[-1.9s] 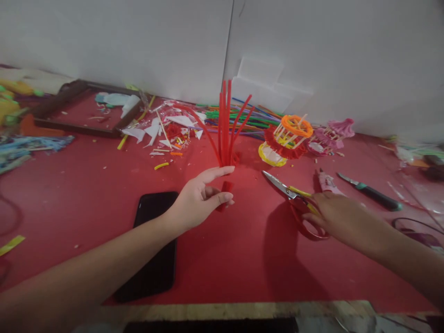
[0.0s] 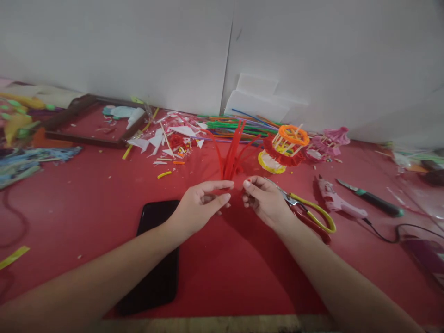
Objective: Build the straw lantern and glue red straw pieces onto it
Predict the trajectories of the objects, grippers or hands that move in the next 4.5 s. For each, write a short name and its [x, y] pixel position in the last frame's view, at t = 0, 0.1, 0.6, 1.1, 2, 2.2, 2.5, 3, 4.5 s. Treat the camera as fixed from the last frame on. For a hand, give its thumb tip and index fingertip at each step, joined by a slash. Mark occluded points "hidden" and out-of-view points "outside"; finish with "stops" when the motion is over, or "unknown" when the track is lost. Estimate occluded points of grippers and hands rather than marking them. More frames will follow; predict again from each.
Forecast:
bundle of long red straws: [231, 159] [230, 158] [237, 166] [252, 173] [256, 179] [256, 180] [256, 180] [253, 174] [255, 171]
left hand: [232, 197]/[232, 185] [235, 200]/[233, 187] [236, 204]/[235, 193] [240, 209]/[241, 204] [242, 224]/[231, 213] [240, 223]/[229, 210] [241, 223]/[234, 213] [237, 214]/[226, 206] [244, 207]/[240, 212]
right hand: [243, 182]/[248, 186] [248, 179]/[251, 183] [245, 184]/[251, 187] [243, 194]/[241, 198] [241, 202]/[236, 209] [240, 203]/[237, 208] [240, 202]/[237, 207] [230, 200]/[231, 208] [236, 194]/[240, 204]

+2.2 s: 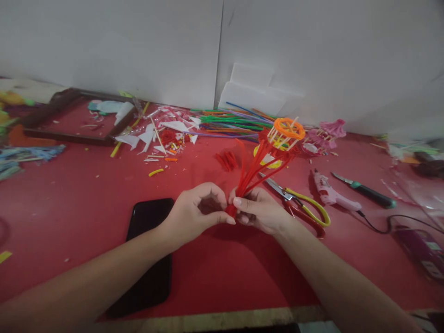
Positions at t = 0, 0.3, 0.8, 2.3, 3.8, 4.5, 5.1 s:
bundle of long red straws: [250, 176] [249, 176] [247, 170] [249, 167] [211, 164] [209, 160] [215, 161]
left hand: [233, 220]/[222, 208] [234, 221]/[227, 210] [231, 211]/[220, 203] [238, 204]/[234, 209] [231, 195]/[222, 202] [227, 193]/[229, 198] [223, 190]/[211, 182]
right hand: [233, 200]/[230, 205] [233, 199]/[231, 204] [223, 198]/[225, 205] [229, 191]/[234, 201] [224, 206]/[217, 207] [219, 212]/[216, 208] [220, 206]/[211, 209]

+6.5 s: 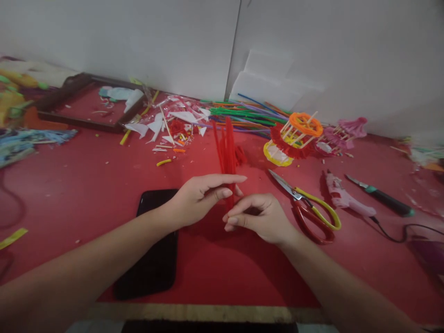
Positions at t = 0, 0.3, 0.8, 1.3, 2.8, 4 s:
bundle of long red straws: [228, 162] [220, 157] [223, 158] [222, 160] [223, 164] [232, 177]
left hand: [232, 190]/[246, 182] [227, 185]/[234, 169] [231, 189]/[237, 177] [233, 193]/[238, 178] [235, 198]/[236, 179] [239, 213]/[244, 193]
right hand: [228, 222]/[229, 218] [231, 205]/[223, 208] [229, 207]/[222, 212] [227, 215]/[225, 215] [233, 216]/[226, 209] unknown

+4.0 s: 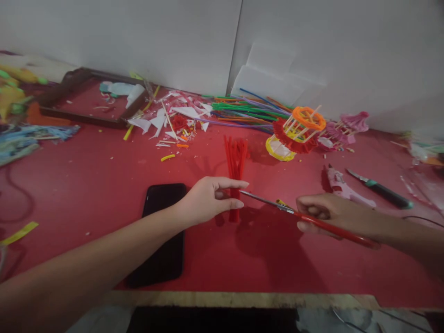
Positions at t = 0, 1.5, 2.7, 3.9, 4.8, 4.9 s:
scissors with red and yellow handles: hidden [297, 222] [296, 225] [301, 184] stops
bundle of long red straws: [235, 171] [242, 181] [245, 181] [226, 151] [209, 141] [211, 137]
bunch of short red straw cuttings: hidden hidden hidden [235, 200] [227, 178] [228, 177]
left hand: [243, 206]/[247, 186] [246, 224]/[254, 204] [247, 228]/[255, 207] [244, 198]/[237, 167] [232, 182]/[227, 155] [232, 180]/[229, 154]

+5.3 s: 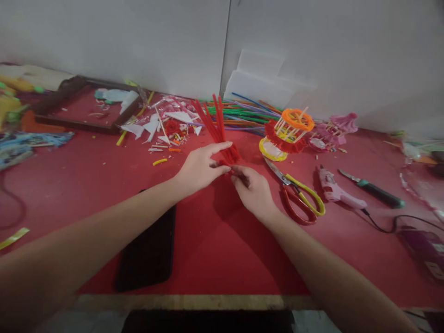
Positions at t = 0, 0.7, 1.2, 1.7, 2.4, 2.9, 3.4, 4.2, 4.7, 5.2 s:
bundle of long red straws: [215, 128] [218, 111] [238, 123] [225, 153] [245, 165] [256, 171] [267, 170] [257, 171] [229, 155] [232, 156]
short red straw piece: hidden [269, 152] [265, 155] [252, 172] [235, 238] [235, 238] [235, 238] hidden hidden hidden
bunch of short red straw cuttings: [228, 167] [221, 161] [219, 161] stops
left hand: [228, 169]/[230, 143] [228, 147]/[228, 130] [238, 155]/[241, 140] [242, 187]/[242, 172] [244, 186]/[241, 191] [245, 207]/[238, 187] [237, 192]/[236, 185] [225, 190]/[231, 200] [240, 177]/[238, 189] [241, 180]/[238, 190]
right hand: [234, 178]/[228, 169] [260, 161]/[258, 157] [257, 162]/[255, 159] [244, 174]/[246, 175] [246, 181]/[239, 183] [247, 176]/[249, 187] [247, 176]/[244, 184] [233, 185]/[234, 178] [235, 191]/[233, 186] [237, 188]/[235, 189]

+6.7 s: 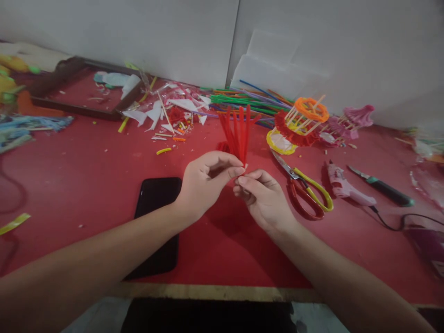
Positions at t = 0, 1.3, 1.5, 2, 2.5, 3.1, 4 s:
bundle of long red straws: [239, 141] [223, 144] [224, 143] [236, 155] [240, 157] [229, 153] [231, 148]
left hand: [244, 169]/[236, 166] [236, 165]/[240, 163] [234, 166]/[234, 151] [244, 177]/[235, 135] [247, 183]/[233, 132] [243, 169]/[213, 133] [242, 168]/[234, 159]
right hand: [239, 178]/[250, 179] [239, 223]/[244, 220] [244, 229]/[243, 231] [251, 171]/[256, 177] [243, 173]/[247, 179] [241, 181]/[247, 183] [235, 176]/[248, 179]

